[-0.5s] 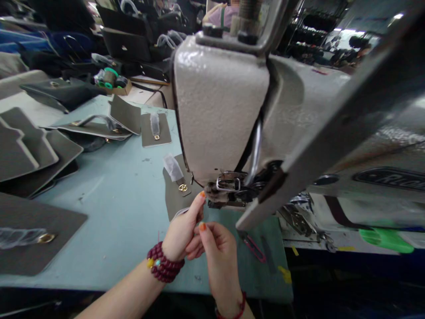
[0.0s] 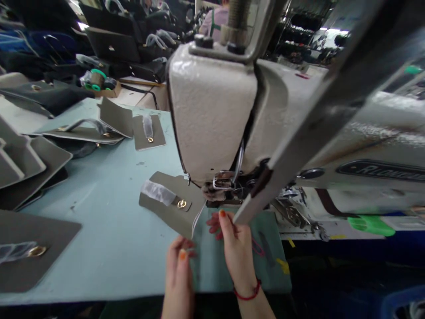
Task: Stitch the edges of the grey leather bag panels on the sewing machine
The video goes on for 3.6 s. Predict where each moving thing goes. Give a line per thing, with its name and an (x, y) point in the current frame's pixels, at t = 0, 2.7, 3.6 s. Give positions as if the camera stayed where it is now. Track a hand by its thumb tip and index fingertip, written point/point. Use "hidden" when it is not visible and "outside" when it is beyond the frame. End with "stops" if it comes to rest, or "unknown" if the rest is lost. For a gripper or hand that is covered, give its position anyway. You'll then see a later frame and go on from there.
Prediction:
grey leather panel with wrapped handle: (171, 204) (173, 197) (155, 197)
left hand: (178, 244)/(183, 232) (188, 196)/(186, 192) (204, 197)/(198, 218)
right hand: (221, 211)/(213, 224) (208, 198)/(195, 212) (208, 200)/(199, 224)

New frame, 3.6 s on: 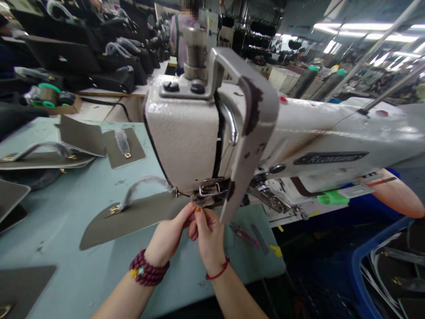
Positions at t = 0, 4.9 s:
grey leather panel with wrapped handle: (143, 215) (194, 250)
left hand: (194, 204)/(192, 225) (187, 195)/(194, 193)

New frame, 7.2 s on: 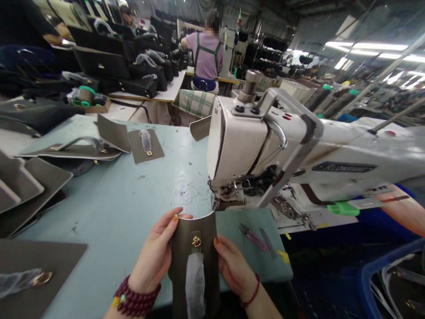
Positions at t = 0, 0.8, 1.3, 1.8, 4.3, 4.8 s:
grey leather panel with wrapped handle: (195, 273) (219, 273) (225, 271) (164, 264) (168, 203) (168, 203)
grey leather panel with wrapped handle: (27, 279) (27, 279) (27, 279) (27, 279) (226, 288) (188, 286)
right hand: (214, 240)/(207, 238) (214, 235)/(206, 242) (214, 238)/(213, 244) (193, 235)/(194, 229) unknown

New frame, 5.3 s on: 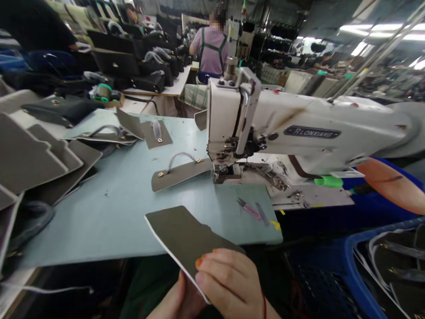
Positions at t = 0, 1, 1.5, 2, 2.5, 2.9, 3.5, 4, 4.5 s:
grey leather panel with wrapped handle: (189, 244) (193, 171) (196, 186) (196, 183) (198, 178) (195, 181) (192, 181) (184, 178) (169, 176)
right hand: (212, 286)/(200, 279) (209, 185)/(207, 200) (214, 173)/(210, 187) (214, 173)/(211, 189) (213, 174)/(211, 186) (214, 172)/(211, 186) (214, 181)/(208, 192) (211, 186)/(204, 197) (218, 189)/(212, 200)

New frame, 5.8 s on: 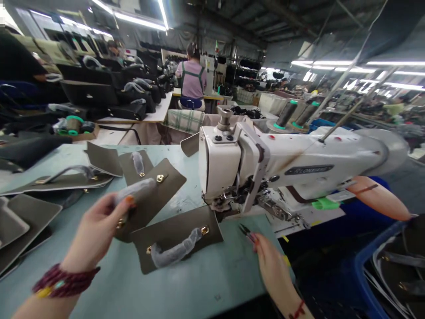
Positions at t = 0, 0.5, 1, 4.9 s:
grey leather panel with wrapped handle: (177, 240) (177, 240) (177, 240) (185, 216)
pink thread snips: (249, 235) (207, 224) (253, 238) (253, 238)
right hand: (259, 242)/(249, 237) (209, 231)/(210, 234) (237, 234)/(231, 228) (212, 211)/(208, 235)

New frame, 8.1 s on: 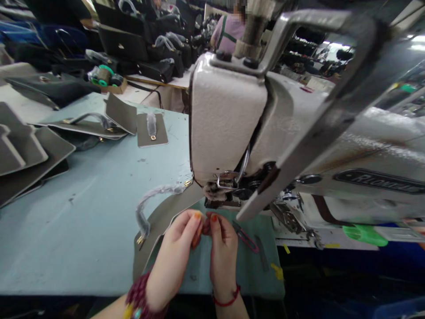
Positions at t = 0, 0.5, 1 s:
grey leather panel with wrapped handle: (159, 230) (156, 225) (177, 252)
right hand: (213, 215)/(204, 222) (195, 194)/(186, 216) (203, 201)/(210, 221)

